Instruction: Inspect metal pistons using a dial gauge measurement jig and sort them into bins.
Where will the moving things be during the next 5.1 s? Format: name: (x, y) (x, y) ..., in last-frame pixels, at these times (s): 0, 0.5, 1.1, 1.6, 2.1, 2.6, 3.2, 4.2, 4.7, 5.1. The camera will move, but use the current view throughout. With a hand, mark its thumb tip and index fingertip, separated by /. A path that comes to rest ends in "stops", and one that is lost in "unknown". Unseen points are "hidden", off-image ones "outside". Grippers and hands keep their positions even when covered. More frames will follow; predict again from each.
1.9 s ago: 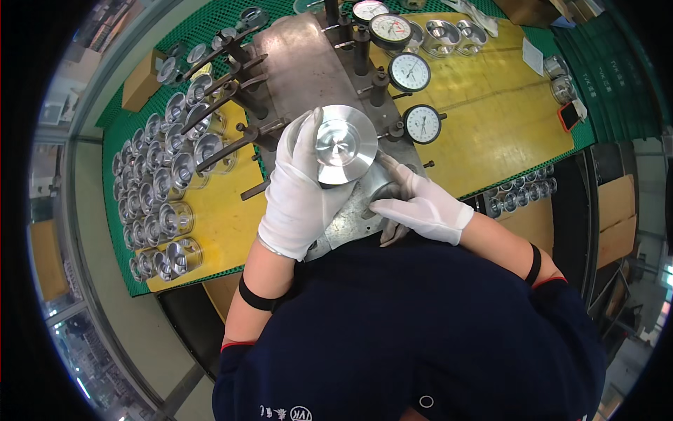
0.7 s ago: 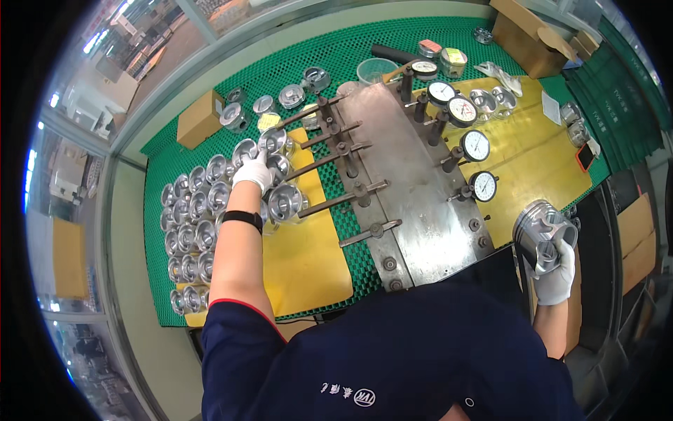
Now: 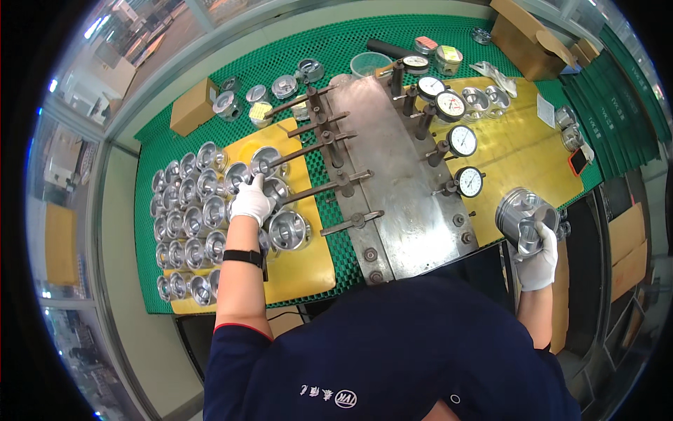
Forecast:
silver metal piston: (525, 218) (527, 156) (515, 114) (517, 104) stops
silver metal piston: (267, 163) (305, 258) (303, 267) (316, 287) (411, 226) (414, 215) (413, 195) (525, 131) (526, 127) (533, 128)
silver metal piston: (239, 176) (268, 272) (272, 272) (272, 272) (272, 272) (272, 272) (272, 272) (274, 270) (268, 279) (326, 267)
left hand: (275, 197)/(260, 175) (314, 274)/(302, 266) (317, 284)/(308, 278) (281, 296)/(287, 286) (376, 264)/(358, 232) (417, 240)/(407, 182) (415, 223)/(401, 165) (275, 275)/(248, 260) (276, 274)/(261, 275) (294, 278)/(294, 261)
right hand: (544, 221)/(533, 218) (534, 155)/(528, 154) (521, 112)/(517, 113) (526, 109)/(521, 98) (417, 256)/(403, 193) (443, 251)/(433, 217) (435, 247)/(431, 206) (528, 131)/(525, 128) (532, 128)/(533, 129) (478, 195)/(460, 170)

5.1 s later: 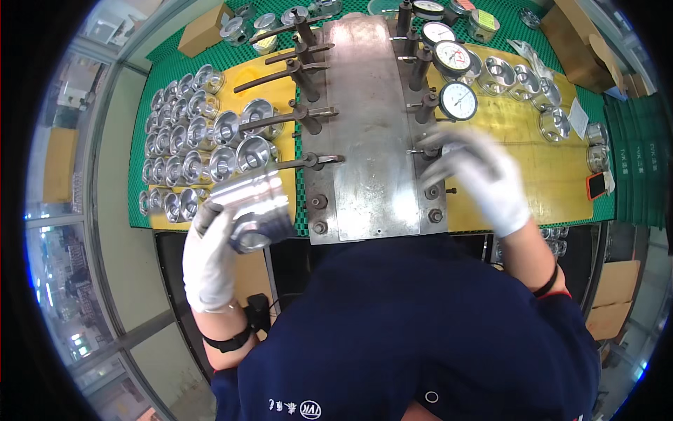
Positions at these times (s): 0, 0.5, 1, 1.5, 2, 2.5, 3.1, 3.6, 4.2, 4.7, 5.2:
silver metal piston: (252, 208) (368, 185) (373, 156) (373, 150) (394, 192) (531, 122) (532, 113) stops
silver metal piston: (256, 156) (256, 156) (256, 156) (256, 156) (256, 156) (250, 157) (246, 219) (356, 195) (375, 156) (373, 150) (446, 196)
left hand: (225, 213)/(233, 195) (347, 215)/(341, 157) (377, 189)/(369, 118) (376, 183)/(362, 111) (368, 204)/(356, 143) (255, 189)/(247, 169) (236, 208)/(235, 206) (305, 211)/(304, 186) (377, 188)/(364, 119) (375, 180)/(359, 111) (318, 177)/(323, 128)
right hand: (453, 172)/(441, 136) (373, 216)/(366, 141) (392, 220)/(404, 173) (389, 217)/(402, 171) (399, 217)/(415, 157) (537, 122)/(533, 122) (528, 125)/(534, 115) (357, 239)/(355, 142) (391, 221)/(405, 166) (387, 217)/(403, 169) (453, 199)/(450, 148)

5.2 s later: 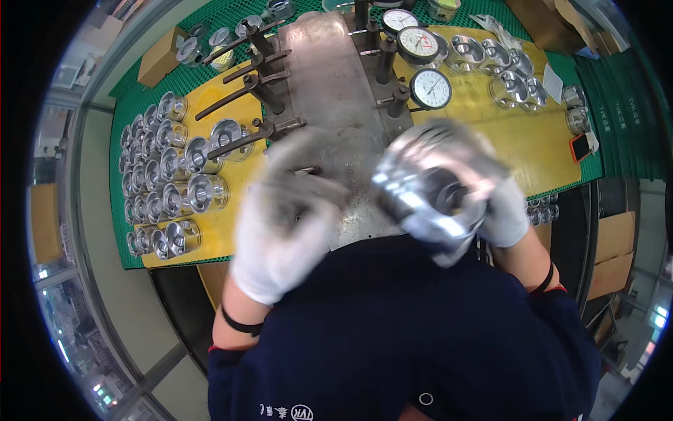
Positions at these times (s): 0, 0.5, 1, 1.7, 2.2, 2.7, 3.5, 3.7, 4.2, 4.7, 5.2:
silver metal piston: (436, 189) (476, 95) (483, 84) stops
silver metal piston: (206, 192) (210, 203) (217, 243) (349, 189) (355, 158) (355, 154) (501, 122) (454, 106) (453, 80) stops
silver metal piston: (202, 155) (202, 155) (202, 155) (202, 155) (202, 155) (202, 155) (195, 156) (197, 155) (215, 220) (265, 229) (356, 192)
left hand: (300, 192)/(297, 139) (219, 222)/(209, 211) (199, 236)/(201, 231) (344, 221)/(328, 156) (362, 187)/(332, 120) (360, 183)/(328, 117) (212, 178)/(207, 158) (218, 176)/(215, 157) (212, 216)/(201, 201) (208, 236)/(202, 198) (350, 220)/(334, 153)
right hand: (444, 191)/(434, 139) (484, 93)/(479, 93) (496, 96)/(499, 77) (360, 215)/(350, 140) (381, 218)/(388, 167) (379, 217)/(385, 164) (501, 123)/(493, 119) (455, 109)/(452, 106) (459, 94)/(460, 93) (372, 231)/(345, 142) (365, 222)/(351, 139)

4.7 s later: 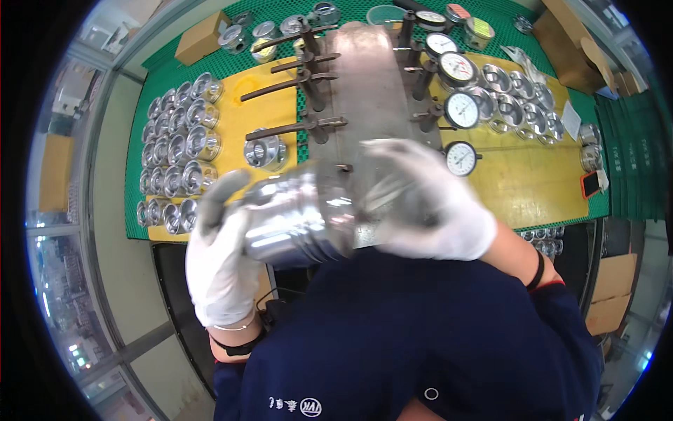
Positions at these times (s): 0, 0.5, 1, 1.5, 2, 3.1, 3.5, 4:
silver metal piston: (298, 214) (382, 192) (381, 160) (381, 158) (516, 177) (557, 154) stops
silver metal piston: (265, 151) (265, 151) (265, 151) (265, 151) (265, 151) (243, 212) (375, 193) (385, 162)
left hand: (240, 211)/(238, 176) (371, 221)/(368, 155) (382, 190)/(371, 124) (381, 186)/(370, 121) (244, 148)/(237, 116) (213, 228)/(211, 206) (344, 228)/(338, 171) (388, 193)/(379, 126)
right hand: (396, 228)/(385, 144) (386, 223)/(386, 144) (400, 224)/(406, 181) (398, 223)/(406, 179) (538, 181)/(519, 165) (501, 155)/(497, 124) (380, 224)/(369, 159) (400, 224)/(411, 173)

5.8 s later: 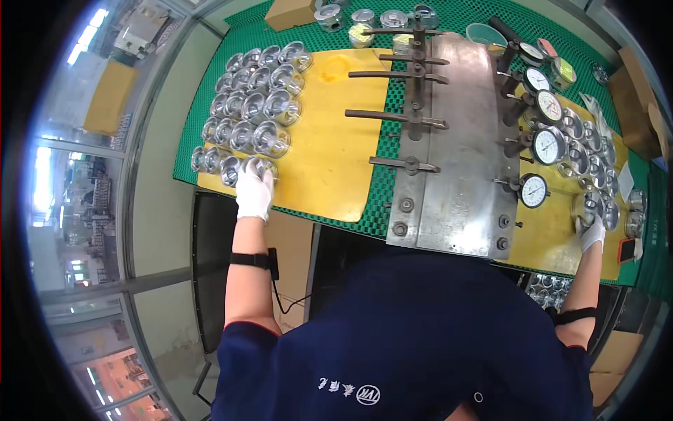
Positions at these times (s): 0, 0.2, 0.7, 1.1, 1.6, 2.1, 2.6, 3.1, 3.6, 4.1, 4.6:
silver metal piston: (263, 172) (261, 170) (270, 169) (318, 182) (331, 188) stops
silver metal piston: (231, 172) (228, 163) (234, 164) (271, 182) (295, 183) stops
silver metal piston: (271, 139) (271, 139) (272, 135) (315, 143) (334, 147) stops
silver metal piston: (244, 137) (244, 137) (244, 133) (279, 146) (298, 146) stops
silver metal piston: (281, 106) (281, 106) (281, 106) (281, 106) (285, 105) (308, 109) (349, 111) stops
silver metal piston: (254, 107) (254, 107) (254, 107) (254, 107) (261, 110) (282, 114) (314, 109) stops
silver metal piston: (286, 80) (286, 80) (286, 80) (286, 80) (287, 77) (310, 78) (355, 80) stops
silver metal piston: (261, 80) (261, 80) (261, 80) (261, 80) (262, 77) (281, 81) (325, 76) (320, 79) stops
silver metal piston: (296, 57) (296, 57) (296, 57) (296, 57) (296, 57) (296, 57) (296, 57) (299, 56) (275, 114) (267, 152) (267, 152)
silver metal piston: (270, 58) (270, 58) (270, 58) (270, 58) (270, 58) (270, 58) (270, 58) (273, 56) (254, 138) (249, 201) (453, 212)
left hand: (271, 171)/(260, 156) (255, 167)/(237, 140) (270, 161)/(254, 133) (315, 177)/(308, 157) (279, 101)/(271, 81) (303, 99)/(304, 90) (326, 81)/(327, 72) (279, 73)/(288, 62) (270, 134)/(272, 127) (235, 191)/(228, 179) (395, 216)/(403, 176)
right hand: (592, 213)/(589, 210) (595, 218)/(593, 216) (586, 270)/(582, 270) (588, 262)/(585, 263) (574, 294)/(570, 289) (563, 308)/(559, 306) (565, 302)/(563, 300) (555, 316)/(554, 316) (583, 289)/(583, 285) (606, 195)/(612, 174) (440, 245)/(463, 166)

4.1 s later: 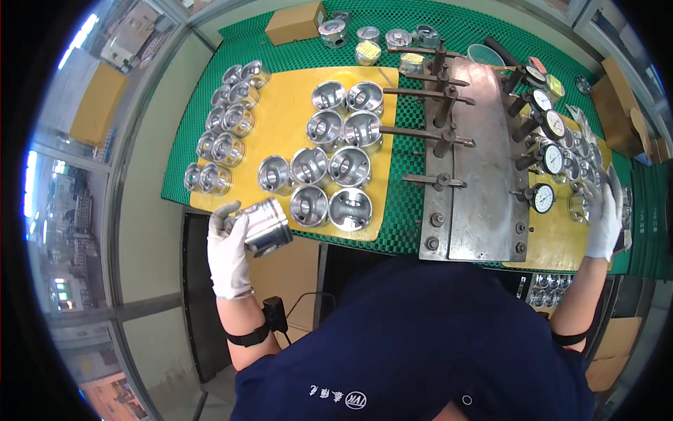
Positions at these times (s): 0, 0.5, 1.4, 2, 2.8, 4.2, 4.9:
silver metal piston: (350, 208) (350, 208) (350, 208) (350, 208) (337, 205) (495, 184) (494, 182)
silver metal piston: (263, 226) (499, 223) (510, 182) (516, 209) (564, 196) (583, 193) (583, 193)
left hand: (246, 215)/(236, 202) (432, 232)/(437, 194) (483, 210)/(495, 151) (485, 218)/(491, 172) (357, 216)/(341, 209) (487, 212)/(499, 153) (483, 207)/(495, 149)
right hand: (600, 193)/(604, 175) (474, 256)/(494, 181) (494, 242)/(496, 207) (503, 247)/(511, 201) (564, 207)/(563, 204) (495, 242)/(496, 206) (491, 242)/(495, 204)

